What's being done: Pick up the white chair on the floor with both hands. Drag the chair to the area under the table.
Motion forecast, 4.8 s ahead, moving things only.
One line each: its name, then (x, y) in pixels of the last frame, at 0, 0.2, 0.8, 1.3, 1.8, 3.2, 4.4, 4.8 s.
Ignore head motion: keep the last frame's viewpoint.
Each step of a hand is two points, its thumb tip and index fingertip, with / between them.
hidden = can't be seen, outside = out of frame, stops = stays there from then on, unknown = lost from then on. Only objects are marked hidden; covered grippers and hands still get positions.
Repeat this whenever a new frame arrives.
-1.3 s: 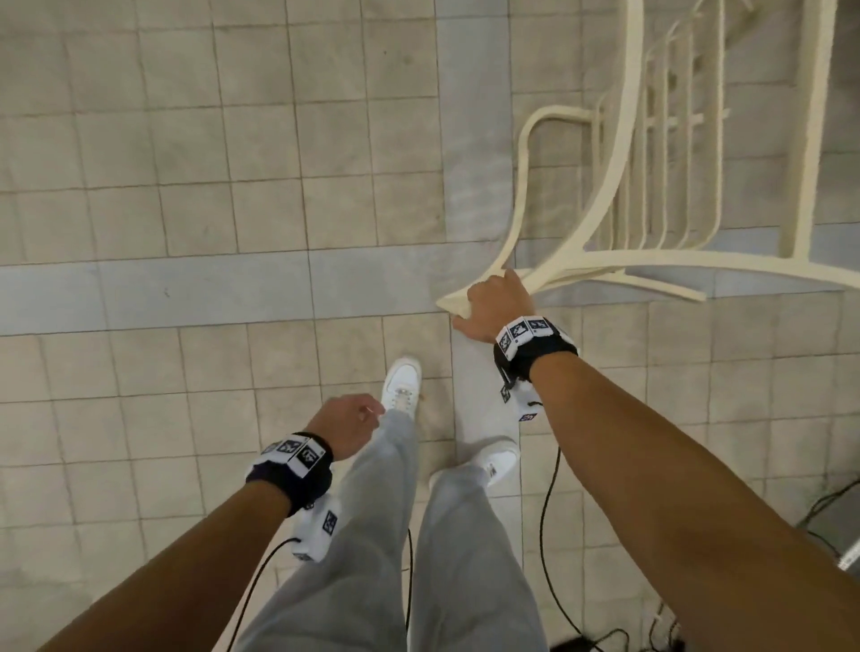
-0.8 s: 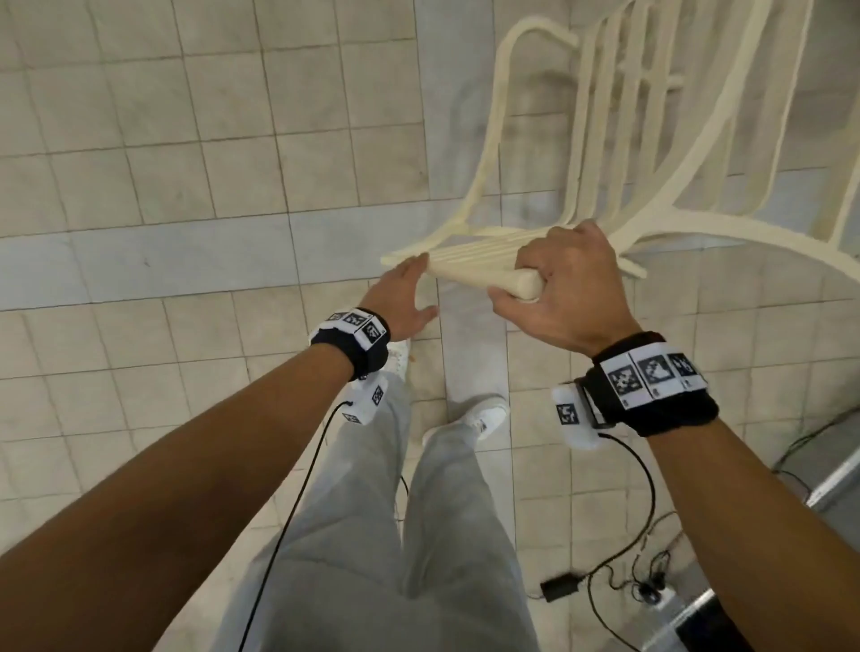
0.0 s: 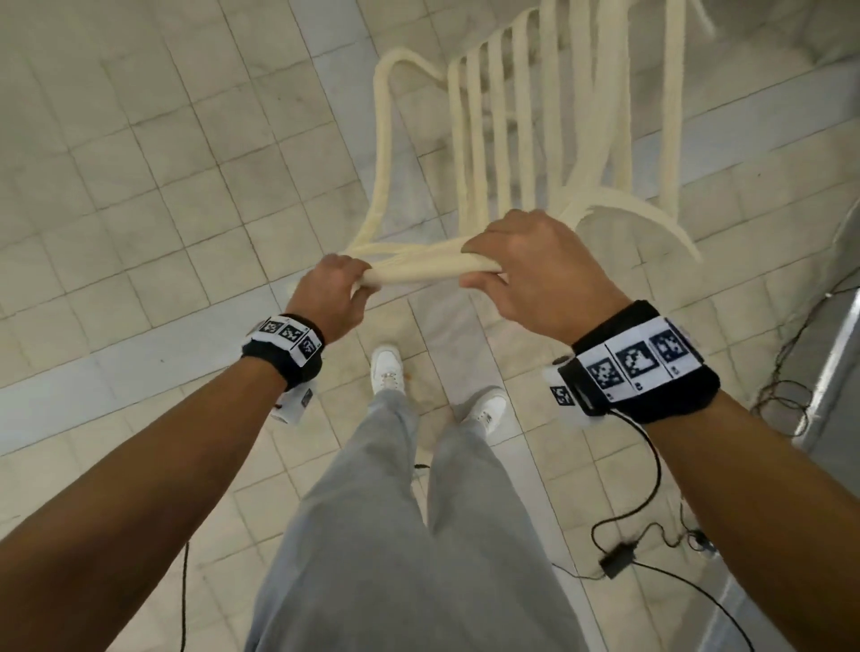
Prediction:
white slatted armchair: (524, 182) (557, 192) (620, 186) (644, 227) (661, 220) (714, 47) outside outside
left hand: (374, 286)/(368, 277) (422, 291)/(412, 274) (455, 275)/(497, 258) (554, 262)/(573, 268) (570, 285)/(571, 272) (345, 303)/(352, 307) unknown
right hand: (462, 281)/(473, 262) (570, 282)/(575, 256) (678, 274)/(678, 272) (708, 361)/(699, 340) (714, 344)/(698, 332) (690, 143)/(689, 165) outside outside

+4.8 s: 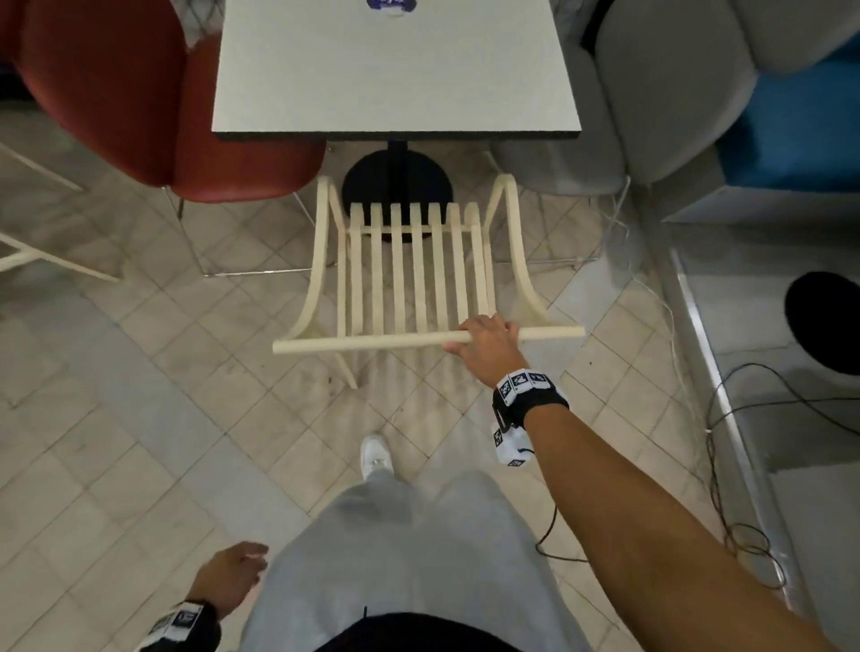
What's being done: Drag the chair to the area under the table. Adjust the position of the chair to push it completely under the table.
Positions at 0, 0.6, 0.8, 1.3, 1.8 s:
white slatted armchair: (419, 285) (423, 269) (422, 265) (420, 218) (416, 216)
left hand: (259, 563)/(269, 559) (387, 354)/(376, 333) (382, 347)/(374, 339) (383, 282)/(370, 275) (345, 279)/(340, 268)
right hand: (446, 340)/(461, 335) (462, 339)/(461, 333) (474, 336)/(475, 330) (467, 276)/(481, 273) (508, 277)/(518, 271)

